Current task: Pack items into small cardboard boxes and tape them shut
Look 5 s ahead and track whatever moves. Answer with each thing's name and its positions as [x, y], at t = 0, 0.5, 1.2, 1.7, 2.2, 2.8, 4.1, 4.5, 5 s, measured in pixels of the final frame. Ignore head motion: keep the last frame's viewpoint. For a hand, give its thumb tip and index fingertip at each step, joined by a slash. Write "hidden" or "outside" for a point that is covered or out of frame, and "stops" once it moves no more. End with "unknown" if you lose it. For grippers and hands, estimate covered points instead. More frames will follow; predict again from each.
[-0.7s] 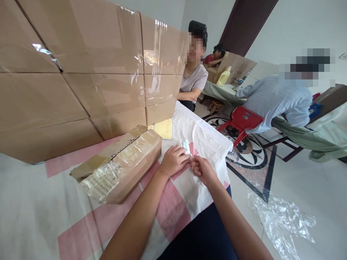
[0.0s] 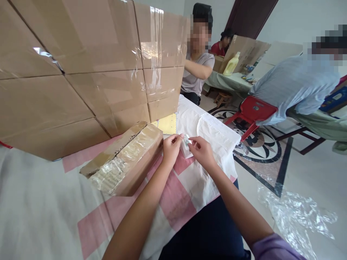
strip of clear tape: [185, 139] [186, 137] [192, 150] [193, 154] [193, 154] [203, 160] [180, 145] [163, 150] [141, 157]
left hand: [183, 136]/[184, 142] [182, 134]/[182, 141] [186, 141]/[189, 136] [190, 144]/[189, 137] [191, 149]/[189, 137] [195, 145]/[193, 138] [173, 143]/[170, 155] [159, 146]/[159, 157] [135, 150]/[135, 161]
right hand: [190, 144]/[188, 141] [191, 139]/[189, 141] [197, 152]/[191, 152] [197, 158]/[191, 158] [196, 158]/[191, 160] [207, 163]/[204, 163] [187, 158]/[182, 152] [169, 155]/[168, 161] [146, 160]/[152, 167]

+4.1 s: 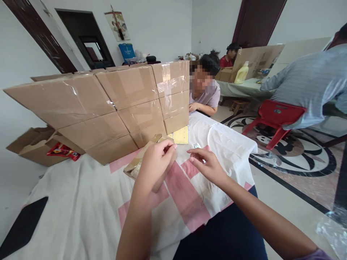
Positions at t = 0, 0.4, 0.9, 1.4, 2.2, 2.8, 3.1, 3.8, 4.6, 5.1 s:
small tape-covered cardboard box: [147, 157] [147, 157] [147, 157] [147, 157] [147, 157] [149, 162] [149, 159] [147, 161] [150, 160] [158, 161]
strip of clear tape: [182, 147] [171, 150] [157, 154] [152, 150] [151, 150] [150, 151] [149, 152] [149, 152] hidden hidden
left hand: [177, 145]/[175, 154] [167, 147]/[168, 155] [154, 149]/[154, 156] [143, 148]/[143, 156] [144, 148]/[143, 151] [149, 155]/[148, 143] [144, 154]/[147, 143] [146, 150]/[147, 151] [153, 153]/[150, 152] [158, 150]/[154, 145]
right hand: [189, 157]/[186, 154] [173, 152]/[174, 158] [160, 155]/[164, 161] [159, 154]/[159, 156] [159, 152]/[159, 156] [151, 151]/[153, 153] [130, 139]/[130, 138] [149, 155]/[153, 157] [163, 156]/[155, 151] [169, 158]/[172, 135]

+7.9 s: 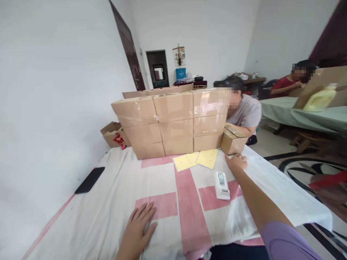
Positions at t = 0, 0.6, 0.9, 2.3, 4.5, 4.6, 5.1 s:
small cardboard box with notched flaps: [111, 134] [111, 134] [111, 134] hidden [160, 174] [161, 171] [165, 175]
red snack packet: [120, 141] [120, 141] [118, 140] [119, 137] [170, 206] [170, 209] [176, 217]
left hand: [152, 223]/[156, 209] [126, 180]/[132, 178] [125, 162]/[127, 166] unknown
right hand: [226, 155]/[238, 153] [175, 151]/[177, 152] [115, 148]/[117, 144] [119, 144]/[121, 136] [164, 205]/[154, 192] [166, 208]/[158, 190] [185, 227]/[173, 199]

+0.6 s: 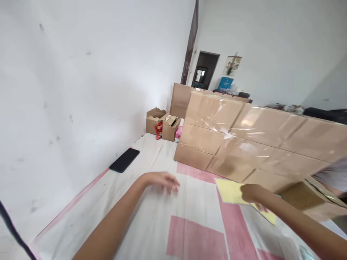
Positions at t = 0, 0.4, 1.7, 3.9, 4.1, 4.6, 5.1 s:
small cardboard box with notched flaps: [155, 121] [155, 121] hidden [220, 204] [219, 199] [223, 207] [226, 214]
red snack packet: [159, 130] [159, 129] [158, 126] outside outside outside outside
left hand: [176, 190]/[180, 188] [169, 160]/[167, 165] unknown
right hand: [233, 177]/[237, 181] [157, 137]/[159, 134] [157, 133]/[161, 126] outside/[217, 233] outside/[221, 232] outside outside

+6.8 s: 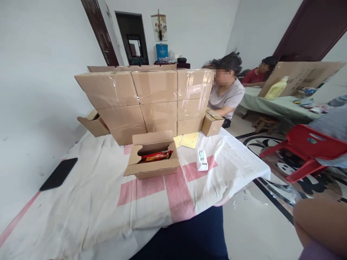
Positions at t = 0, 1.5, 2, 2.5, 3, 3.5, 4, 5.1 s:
small cardboard box with notched flaps: [154, 157] [154, 157] [154, 157] [154, 157] [155, 160] [154, 159] [156, 156] [163, 161]

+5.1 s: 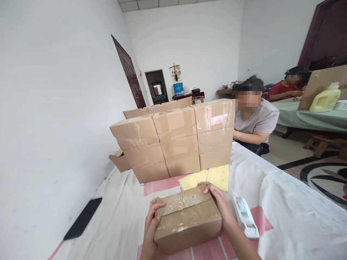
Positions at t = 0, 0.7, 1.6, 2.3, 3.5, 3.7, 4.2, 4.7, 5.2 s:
small cardboard box with notched flaps: [187, 219] [187, 227] [186, 228] [186, 228] [186, 226] [186, 227] [186, 227] [187, 223] [186, 224]
left hand: [159, 215]/[164, 210] [158, 218]/[162, 215] [159, 218]/[162, 211] [158, 217]/[161, 210] [154, 216]/[160, 209] stops
right hand: [211, 189]/[207, 197] [212, 206]/[202, 194] [213, 207]/[203, 191] [214, 207]/[203, 191] stops

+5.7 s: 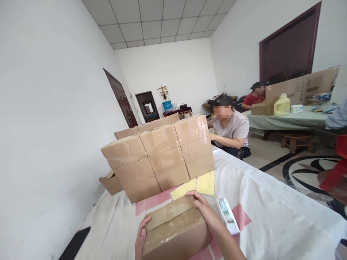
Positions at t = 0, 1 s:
left hand: [143, 225]/[149, 220] [151, 223]/[150, 218]

